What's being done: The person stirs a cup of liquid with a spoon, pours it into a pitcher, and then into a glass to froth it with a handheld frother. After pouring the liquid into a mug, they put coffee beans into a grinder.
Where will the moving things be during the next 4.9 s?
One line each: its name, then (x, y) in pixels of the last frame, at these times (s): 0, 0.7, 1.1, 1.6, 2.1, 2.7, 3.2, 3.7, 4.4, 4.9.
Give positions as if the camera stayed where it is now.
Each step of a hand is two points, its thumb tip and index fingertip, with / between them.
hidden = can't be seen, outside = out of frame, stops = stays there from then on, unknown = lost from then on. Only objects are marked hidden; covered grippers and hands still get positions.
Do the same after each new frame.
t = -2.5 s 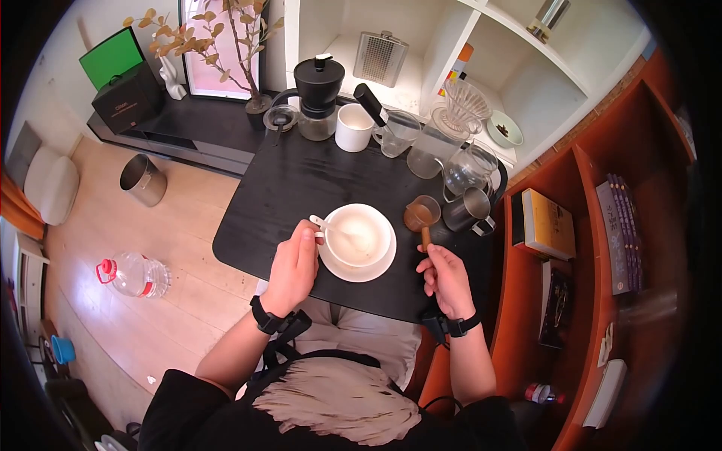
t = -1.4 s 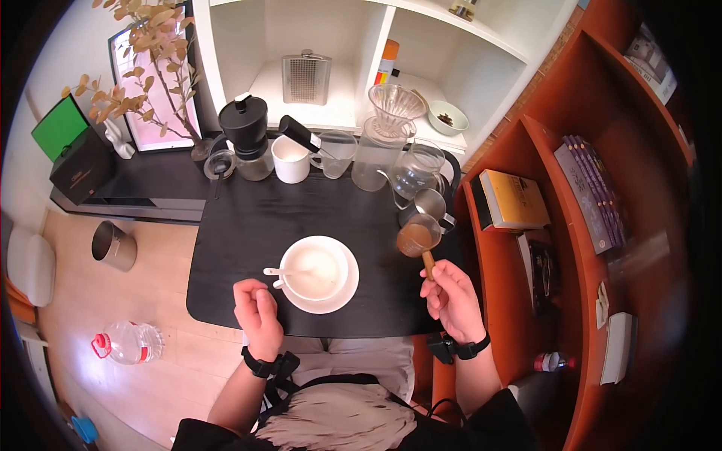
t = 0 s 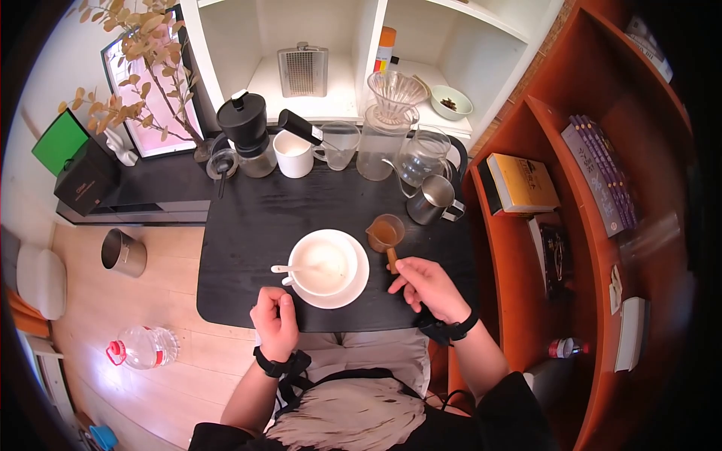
small glass measuring cup with wooden handle: (386, 233) (386, 233) (386, 233) (386, 233) (381, 232) (451, 206) (482, 203) (476, 210) stops
steel gooseneck kettle: (431, 200) (428, 208) (438, 226) stops
right hand: (400, 262)/(391, 272) (454, 224)/(456, 225) (455, 253)/(458, 256) (401, 272)/(402, 275) (394, 261)/(389, 277) (474, 241)/(461, 259) (494, 237)/(487, 252) (486, 243)/(483, 261) (484, 249)/(483, 266) (481, 243)/(480, 260)

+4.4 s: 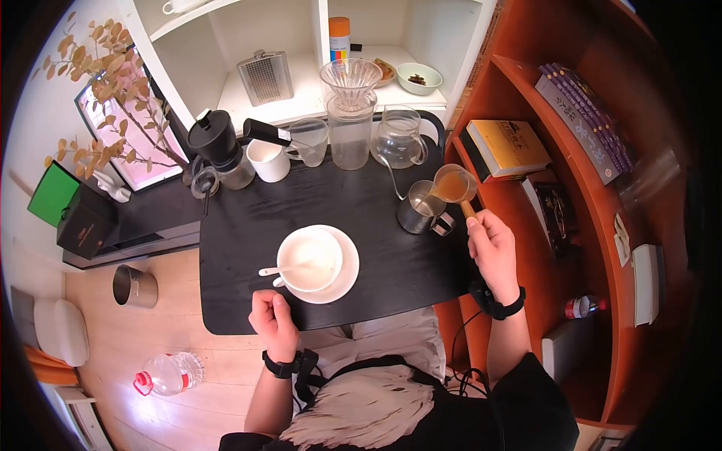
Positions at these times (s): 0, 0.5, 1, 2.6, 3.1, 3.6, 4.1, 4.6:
small glass measuring cup with wooden handle: (453, 184) (451, 180) (456, 180) (459, 182) (456, 182) (451, 183) (445, 184) (438, 183)
right hand: (470, 219)/(472, 237) (466, 213)/(468, 231) (472, 212)/(473, 228) (470, 215)/(474, 228) (466, 218)/(472, 227) (462, 219)/(470, 226) (461, 223)/(470, 222) (456, 222)/(464, 221)

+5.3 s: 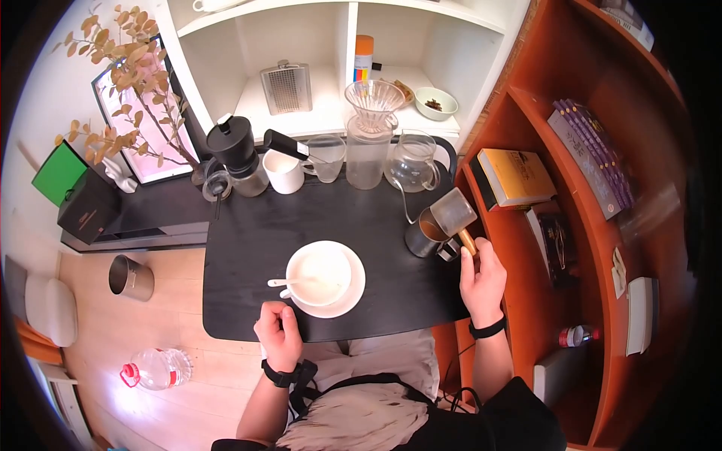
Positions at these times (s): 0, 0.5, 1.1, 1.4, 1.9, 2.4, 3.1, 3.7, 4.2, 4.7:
small glass measuring cup with wooden handle: (452, 212) (455, 209) (452, 212) (450, 210) (456, 206) (460, 206) (375, 219) (369, 222) stops
right hand: (466, 251)/(473, 243) (468, 247)/(475, 240) (465, 252)/(473, 247) (460, 250)/(467, 249) (467, 245)/(472, 245) (478, 241)/(469, 250) (397, 240)/(389, 257) (388, 254)/(380, 264) (477, 249)/(474, 247) (450, 258)/(445, 270)

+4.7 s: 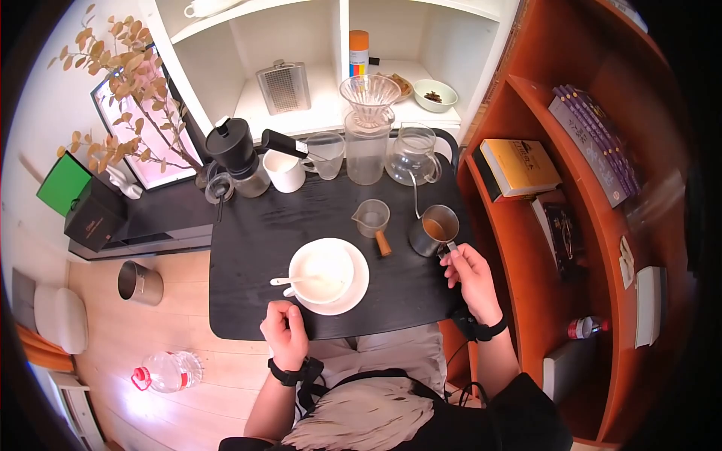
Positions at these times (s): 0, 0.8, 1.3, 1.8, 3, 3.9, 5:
steel gooseneck kettle: (434, 231) (435, 239) (442, 246) (450, 246) (471, 256) (502, 260) (529, 276)
clear cone coffee dripper: (369, 98) (369, 98) (369, 98) (369, 98) (392, 79) (422, 116) (439, 218)
round glass coffee server with handle: (412, 157) (412, 157) (412, 157) (412, 157) (412, 157) (413, 160) (416, 249)
right hand: (454, 251)/(449, 264) (461, 251)/(461, 264) (474, 252)/(477, 265) (478, 255)/(482, 266) (494, 264)/(497, 276) (525, 269)/(525, 281) (564, 279)/(561, 290)

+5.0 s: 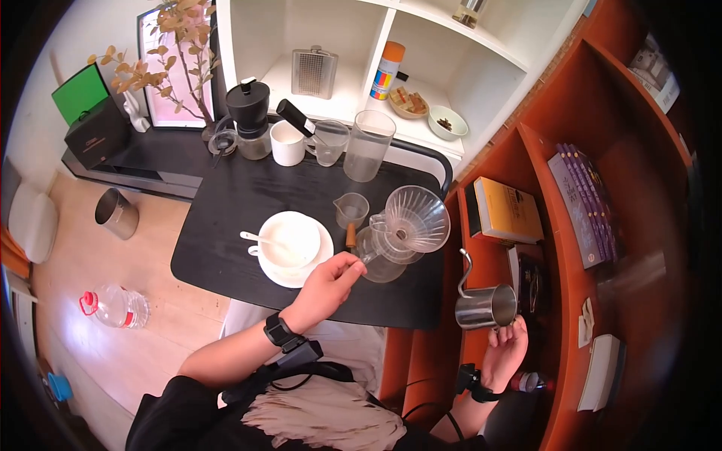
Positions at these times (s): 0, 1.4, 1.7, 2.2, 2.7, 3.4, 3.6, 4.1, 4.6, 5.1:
steel gooseneck kettle: (485, 307) (508, 283) (519, 271) (506, 259) (495, 241) (515, 240) (519, 250) (492, 226) (515, 246) (488, 217)
left hand: (361, 266)/(366, 272) (204, 255)/(210, 278) (206, 257)/(210, 279) (217, 261)/(216, 283) (223, 264)/(218, 285) stops
right hand: (519, 320)/(514, 330) (545, 298)/(538, 309) (563, 275)/(556, 290) (544, 252)/(547, 278) (533, 231)/(542, 260) (549, 232)/(549, 258) (555, 242)/(553, 267) (525, 220)/(535, 248) (549, 243)/(561, 265) (520, 216)/(536, 233)

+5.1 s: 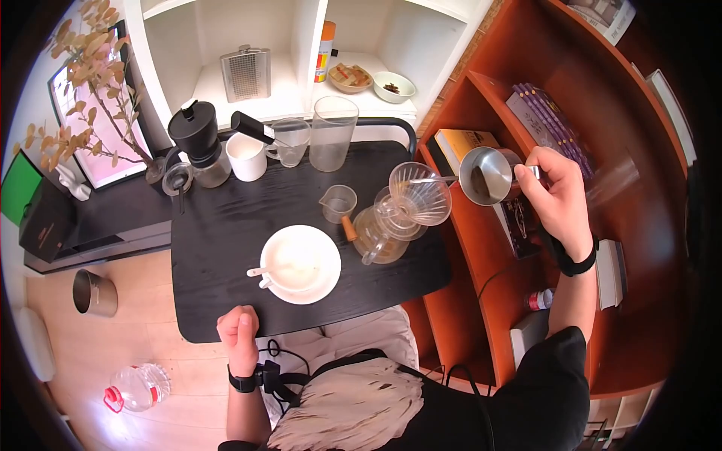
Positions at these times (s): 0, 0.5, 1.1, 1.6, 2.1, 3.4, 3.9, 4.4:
steel gooseneck kettle: (490, 176) (511, 198) (482, 170) (480, 175) (496, 172) (486, 161) (470, 160) (468, 160)
right hand: (519, 170)/(535, 180) (539, 191)/(555, 199) (510, 165)/(529, 167) (510, 170)/(530, 171) (522, 166)/(539, 166) (509, 138)/(527, 148) (498, 144)/(520, 140) (495, 144)/(515, 136)

